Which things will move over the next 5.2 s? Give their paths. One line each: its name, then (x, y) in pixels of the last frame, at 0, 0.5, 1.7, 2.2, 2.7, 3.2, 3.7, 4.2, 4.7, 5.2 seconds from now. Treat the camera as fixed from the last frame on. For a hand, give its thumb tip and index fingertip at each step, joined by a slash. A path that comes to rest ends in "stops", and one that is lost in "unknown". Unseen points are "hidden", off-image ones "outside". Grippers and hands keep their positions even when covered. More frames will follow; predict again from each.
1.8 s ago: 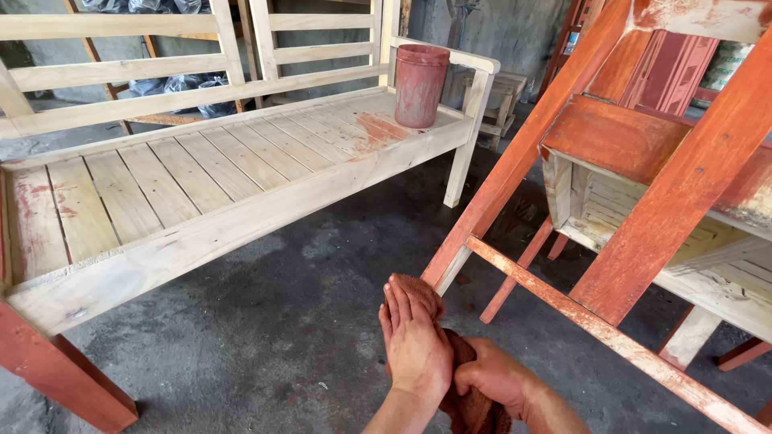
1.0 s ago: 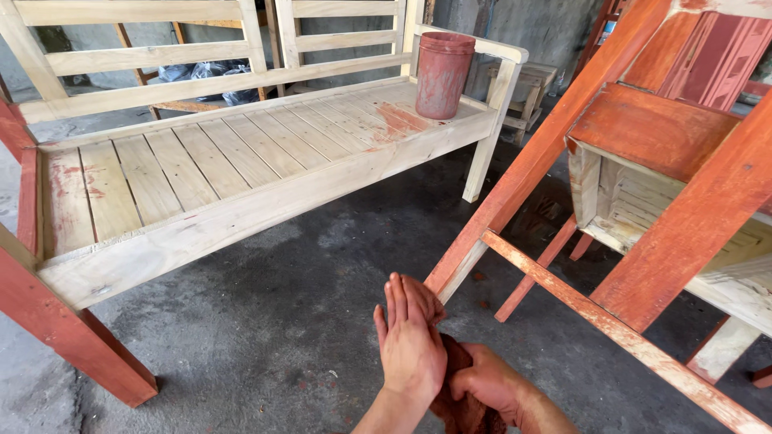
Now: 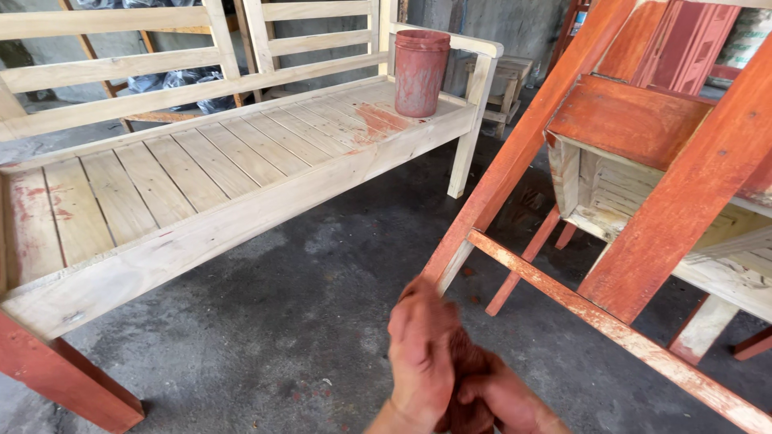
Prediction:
reddish-brown stained cloth: (464, 362) (466, 351) (469, 353) (461, 346) (442, 369) (470, 339) (472, 338) (450, 365) (465, 343) (468, 335)
left hand: (438, 330)/(439, 304) (474, 300)/(478, 258) (474, 304)/(482, 260) (466, 305)/(475, 264) (432, 350)/(439, 309) (450, 319)/(457, 276) (459, 306)/(467, 266) (433, 341)/(444, 301) (450, 310)/(458, 272) (456, 302)/(461, 264)
right hand: (463, 397)/(435, 362) (455, 353)/(448, 333) (460, 362)/(453, 340) (460, 364)/(451, 337) (440, 399)/(424, 369) (473, 361)/(464, 338) (477, 361)/(466, 332) (459, 389)/(446, 365) (475, 369)/(459, 329) (479, 365)/(465, 331)

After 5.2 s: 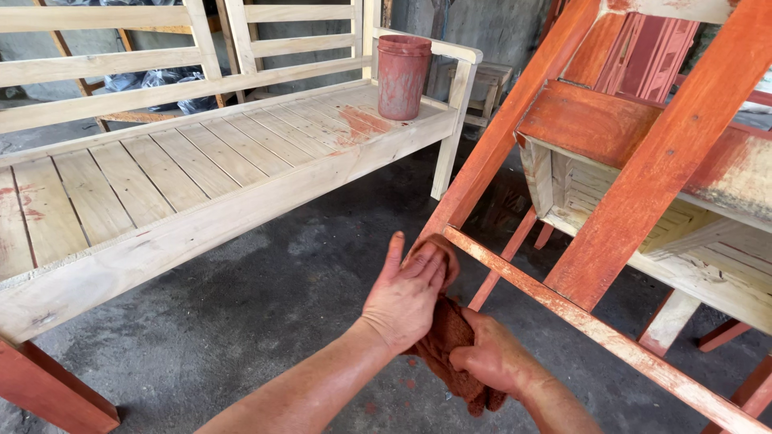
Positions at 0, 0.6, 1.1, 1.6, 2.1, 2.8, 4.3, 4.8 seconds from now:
reddish-brown stained cloth: (446, 330) (417, 375) (448, 346) (453, 333) (452, 334) (418, 375) (431, 356) (418, 361)
left hand: (434, 298)/(439, 262) (401, 361)/(411, 320) (430, 318)/(433, 282) (432, 304)/(437, 269) (435, 301)/(436, 276) (400, 358)/(408, 320) (412, 335)/(420, 294) (398, 347)/(398, 312)
right hand: (456, 358)/(444, 327) (429, 402)/(416, 372) (451, 371)/(439, 347) (460, 361)/(448, 331) (460, 355)/(447, 328) (433, 402)/(422, 361) (441, 382)/(424, 353) (433, 394)/(413, 362)

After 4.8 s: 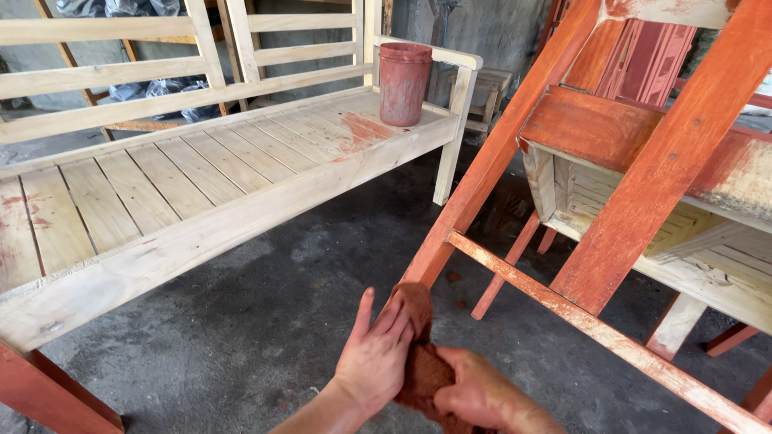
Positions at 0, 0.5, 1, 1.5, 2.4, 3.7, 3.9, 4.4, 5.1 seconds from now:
reddish-brown stained cloth: (423, 366) (444, 325) (436, 316) (521, 284) (489, 295) (499, 352) (478, 342) (570, 371) outside
left hand: (403, 352)/(403, 318) (418, 316)/(420, 283) (410, 286)/(405, 263) (510, 308)/(515, 268) (429, 217)/(423, 225) (499, 317)/(509, 278) (476, 287)/(466, 239) (550, 364)/(580, 328) (619, 403)/(634, 357)
right hand: (439, 399)/(419, 368) (456, 365)/(440, 338) (456, 354)/(444, 313) (539, 319)/(548, 270) (546, 314)/(558, 285) (488, 360)/(486, 332) (476, 347)/(473, 330) (516, 413)/(516, 369) outside/(667, 430)

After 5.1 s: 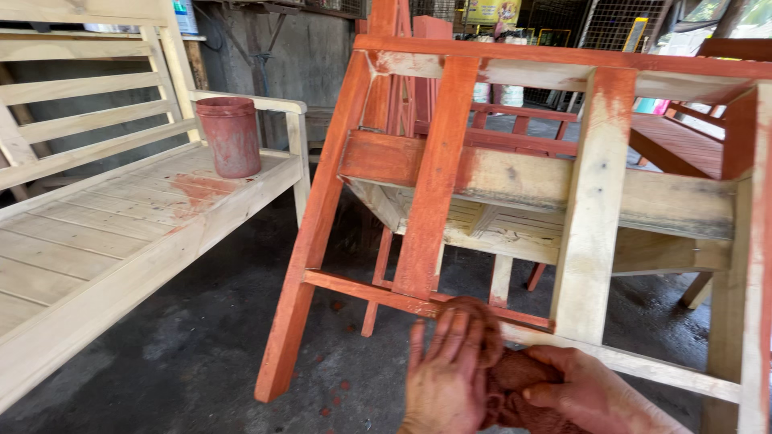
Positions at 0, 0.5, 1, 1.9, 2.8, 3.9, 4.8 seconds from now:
reddish-brown stained cloth: (504, 371) (444, 358) (504, 364) (500, 368) (396, 351) (448, 369) (596, 381)
left hand: (472, 361)/(470, 322) (414, 331)/(407, 299) (510, 394)/(493, 331) (492, 359)/(492, 320) (363, 324)/(373, 286) (443, 357)/(431, 313) (599, 370)/(601, 326)
right hand: (522, 400)/(506, 366) (466, 394)/(461, 359) (518, 415)/(533, 405) (512, 416)/(530, 408) (408, 379)/(414, 365) (465, 406)/(471, 394) (600, 430)/(610, 428)

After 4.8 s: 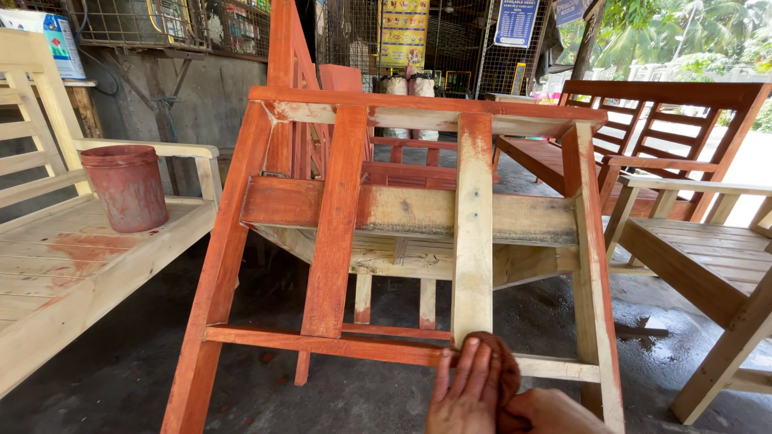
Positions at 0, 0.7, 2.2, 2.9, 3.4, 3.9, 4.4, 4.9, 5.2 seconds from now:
reddish-brown stained cloth: (504, 386) (479, 338) (489, 329) (490, 322) (487, 322) (488, 322) (489, 309) (500, 288) (489, 293)
left hand: (499, 375)/(497, 334) (401, 280)/(413, 284) (490, 350)/(443, 324) (478, 287)/(455, 288) (484, 309)/(460, 329) (485, 310)/(449, 301) (484, 324)/(460, 321) (482, 262)/(467, 242) (479, 280)/(461, 258)
right hand: (517, 432)/(525, 428) (538, 330)/(527, 319) (516, 291)/(521, 284) (515, 287)/(517, 283) (518, 287)/(521, 285) (515, 289)/(520, 286) (513, 289)/(520, 285) (518, 287)/(522, 291) (521, 290)/(521, 290)

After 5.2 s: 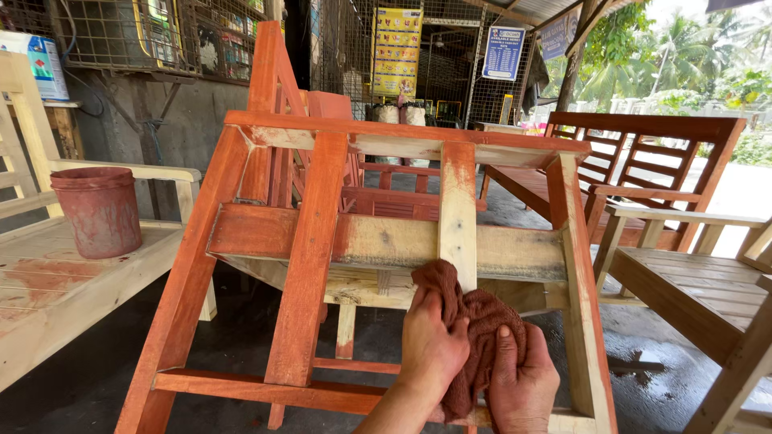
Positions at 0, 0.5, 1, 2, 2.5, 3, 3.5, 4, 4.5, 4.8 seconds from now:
reddish-brown stained cloth: (474, 332) (473, 276) (477, 235) (471, 221) (467, 212) (467, 213) (469, 210) (468, 211) (471, 236) (469, 257)
left hand: (463, 317)/(444, 292) (466, 230)/(451, 210) (458, 222)/(456, 213) (463, 203)/(450, 198) (463, 174)/(455, 156) (474, 176)/(449, 157) (476, 166)/(434, 138) (476, 167)/(432, 139) (455, 230)/(447, 225) (462, 273)/(444, 255)
right hand: (508, 328)/(508, 328) (502, 262)/(509, 266) (490, 207)/(499, 206) (494, 204)/(504, 210) (493, 206)/(506, 214) (493, 206)/(503, 214) (493, 207)/(504, 215) (494, 206)/(505, 215) (493, 208)/(503, 210) (489, 222)/(497, 214)

